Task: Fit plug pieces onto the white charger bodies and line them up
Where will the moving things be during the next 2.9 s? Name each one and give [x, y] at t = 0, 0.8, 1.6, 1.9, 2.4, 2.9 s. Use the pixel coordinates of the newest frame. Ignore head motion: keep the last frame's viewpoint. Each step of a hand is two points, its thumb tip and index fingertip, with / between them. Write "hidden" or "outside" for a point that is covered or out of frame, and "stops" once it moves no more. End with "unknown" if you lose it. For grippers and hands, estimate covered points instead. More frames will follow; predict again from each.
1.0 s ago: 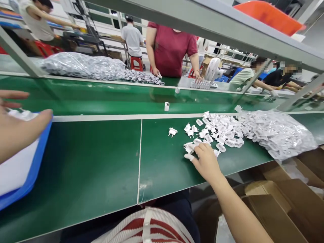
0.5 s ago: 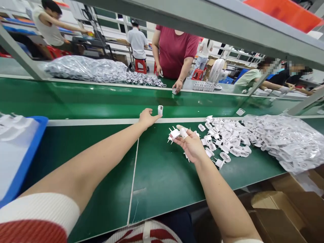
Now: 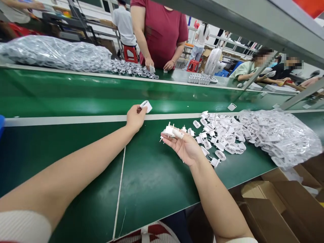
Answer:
white charger body: [146, 106] [112, 166] [116, 163] [116, 163] [108, 165] hidden
white two-pin plug piece: [169, 130] [138, 144] [121, 160] [118, 161] [124, 160] outside
left hand: [146, 107]/[145, 107] [134, 168]/[137, 157] [128, 165]/[135, 159] [128, 165]/[134, 160] [130, 165]/[135, 156] [5, 152]/[11, 143]
right hand: [171, 129]/[168, 127] [138, 148]/[145, 142] [132, 160]/[118, 156] [131, 160]/[113, 157] [134, 158]/[125, 158] [140, 153]/[146, 126]

